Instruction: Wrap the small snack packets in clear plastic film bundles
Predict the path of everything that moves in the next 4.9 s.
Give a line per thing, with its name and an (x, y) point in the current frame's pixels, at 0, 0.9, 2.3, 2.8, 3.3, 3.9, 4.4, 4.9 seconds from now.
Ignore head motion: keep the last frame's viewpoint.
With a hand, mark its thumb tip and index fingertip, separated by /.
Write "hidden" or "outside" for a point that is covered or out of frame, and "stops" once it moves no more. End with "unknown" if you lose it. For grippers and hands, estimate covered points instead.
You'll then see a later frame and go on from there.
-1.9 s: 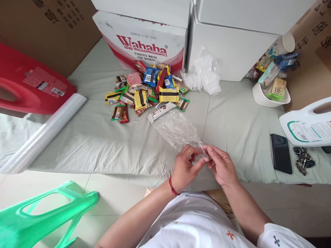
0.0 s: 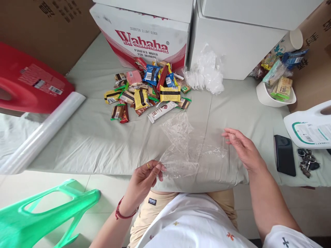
clear plastic film sheet: (187, 148) (182, 163) (184, 155) (186, 156) (186, 158) (187, 159) (185, 159) (183, 158)
white snack bar packet: (162, 111) (162, 111) (162, 111) (162, 111) (163, 112) (181, 145) (183, 149) (183, 149)
left hand: (163, 163)/(165, 171) (166, 185)/(149, 165) (163, 139)/(167, 132) (158, 144)/(160, 129) (158, 144)/(160, 130) (161, 146)/(160, 129) stops
right hand: (228, 136)/(223, 131) (201, 131)/(202, 136) (211, 136)/(215, 128) (221, 143)/(220, 141) (174, 114)/(170, 110) (187, 150)/(186, 143) (155, 81)/(167, 77) (145, 90)/(160, 78)

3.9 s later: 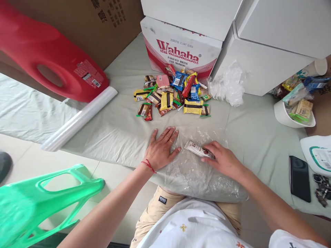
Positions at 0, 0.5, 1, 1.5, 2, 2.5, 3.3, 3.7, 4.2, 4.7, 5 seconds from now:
clear plastic film sheet: (203, 164) (201, 163) (199, 162) (199, 164) (199, 164) (202, 164) (200, 162) (199, 161) (199, 158) (202, 161) (200, 152)
white snack bar packet: (199, 149) (200, 154) (200, 154) (200, 154) (200, 154) (200, 154) (196, 151) (192, 149) (190, 150) (216, 145) (194, 159)
brown and red snack bar packet: (188, 85) (186, 82) (190, 84) (194, 85) (198, 87) (209, 147) (200, 146) (197, 144) (197, 147) (222, 142) (199, 154)
right hand: (205, 156)/(203, 149) (181, 86)/(191, 84) (171, 92)/(185, 84) (181, 96)/(192, 87) (194, 91)/(199, 88) (210, 146)/(206, 144) (199, 153)/(200, 143) (197, 152)/(198, 140) (197, 155)/(198, 145) (213, 149)/(215, 139) (201, 162)/(196, 149)

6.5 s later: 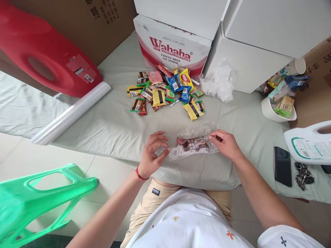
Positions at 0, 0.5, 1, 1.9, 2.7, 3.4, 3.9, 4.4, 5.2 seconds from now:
clear plastic film sheet: (193, 143) (189, 143) (195, 139) (187, 141) (197, 140) (191, 141) (188, 143) stops
white snack bar packet: (193, 149) (193, 148) (186, 149) (182, 149) (183, 151) (181, 150) (181, 150) (188, 151) (199, 153)
brown and red snack bar packet: (193, 143) (193, 140) (191, 140) (188, 141) (186, 142) (185, 141) (186, 141) (191, 146) (195, 146)
left hand: (169, 148)/(168, 149) (159, 135)/(159, 136) (168, 131)/(170, 130) (163, 134)/(158, 140) (184, 151)/(172, 157) (165, 158)/(158, 152) (151, 141)/(151, 147) (192, 149)/(195, 144) (194, 153)/(192, 140)
right hand: (209, 136)/(208, 139) (211, 135)/(209, 135) (190, 149)/(185, 143) (189, 149)/(182, 141) (189, 150)/(183, 141) (184, 149)/(182, 139) (185, 149)/(182, 139) (191, 147)/(186, 135) (192, 129)/(188, 121)

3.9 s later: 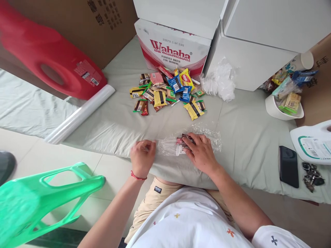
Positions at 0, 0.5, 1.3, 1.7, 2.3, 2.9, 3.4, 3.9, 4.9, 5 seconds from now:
clear plastic film sheet: (188, 143) (191, 144) (190, 143) (189, 141) (188, 147) (188, 149) (190, 150) (192, 150) (196, 143) (197, 142)
white snack bar packet: (181, 149) (188, 150) (200, 152) (199, 152) (188, 154) (186, 156) (190, 155) (181, 160) hidden hidden
brown and red snack bar packet: (186, 141) (191, 145) (196, 145) (196, 145) (188, 146) (188, 148) (191, 148) (190, 147) (193, 145) (194, 143)
left hand: (152, 141)/(152, 147) (192, 148)/(195, 143) (194, 152)/(193, 139) (191, 148)/(191, 139) (185, 154)/(188, 152) (164, 159)/(171, 160) (142, 158)/(148, 158) (167, 157)/(165, 160) (189, 154)/(192, 152) (189, 154)/(193, 153)
right hand: (185, 148)/(183, 139) (191, 147)/(186, 134) (192, 129)/(189, 120) (188, 126)/(188, 128) (191, 152)/(188, 154) (198, 156)/(190, 154) (214, 163)/(205, 157) (185, 163)/(178, 154) (198, 159)/(192, 156) (197, 161)/(191, 153)

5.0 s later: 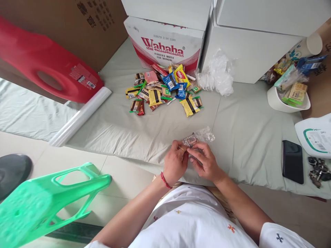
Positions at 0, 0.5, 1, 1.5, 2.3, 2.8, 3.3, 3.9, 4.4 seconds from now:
clear plastic film sheet: (194, 140) (195, 140) (197, 141) (196, 141) (188, 139) (190, 139) (191, 143) (181, 147) (177, 151)
white snack bar packet: hidden hidden (198, 146) (197, 146) hidden hidden (194, 145) (181, 151) (176, 156)
brown and red snack bar packet: (191, 141) (192, 140) (194, 139) (193, 139) (187, 137) (188, 138) (187, 141) (181, 144) (175, 148)
left hand: (185, 152)/(190, 151) (187, 153)/(192, 145) (189, 151)/(193, 139) (190, 152)/(193, 139) (188, 152)/(191, 139) (184, 162)/(193, 142) (188, 149)/(191, 138) (176, 154)/(179, 133) (166, 154)/(174, 132)
right hand: (193, 158)/(187, 151) (194, 153)/(187, 150) (214, 128)/(215, 124) (205, 130)/(207, 131) (186, 141)/(185, 143) (185, 155)/(182, 147) (186, 174)/(182, 162) (188, 159)/(183, 141) (180, 156)/(171, 144)

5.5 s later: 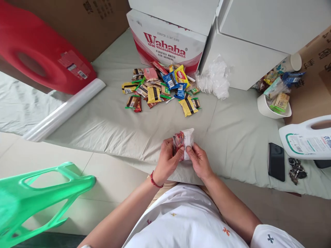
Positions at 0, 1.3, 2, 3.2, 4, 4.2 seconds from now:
clear plastic film sheet: (184, 143) (275, 97) stops
white snack bar packet: (188, 141) (277, 102) stops
brown and red snack bar packet: (179, 141) (273, 96) stops
folded clear film piece: hidden (222, 93) hidden (191, 123) (191, 117) (192, 116)
folded clear film piece: hidden hidden hidden (216, 89) (223, 107) (223, 107)
left hand: (182, 148)/(181, 144) (158, 141)/(159, 143) (157, 141)/(159, 144) (190, 118)/(190, 118) (192, 114)/(183, 110) (195, 118)/(189, 119)
right hand: (187, 148)/(182, 144) (224, 101)/(222, 101) unknown

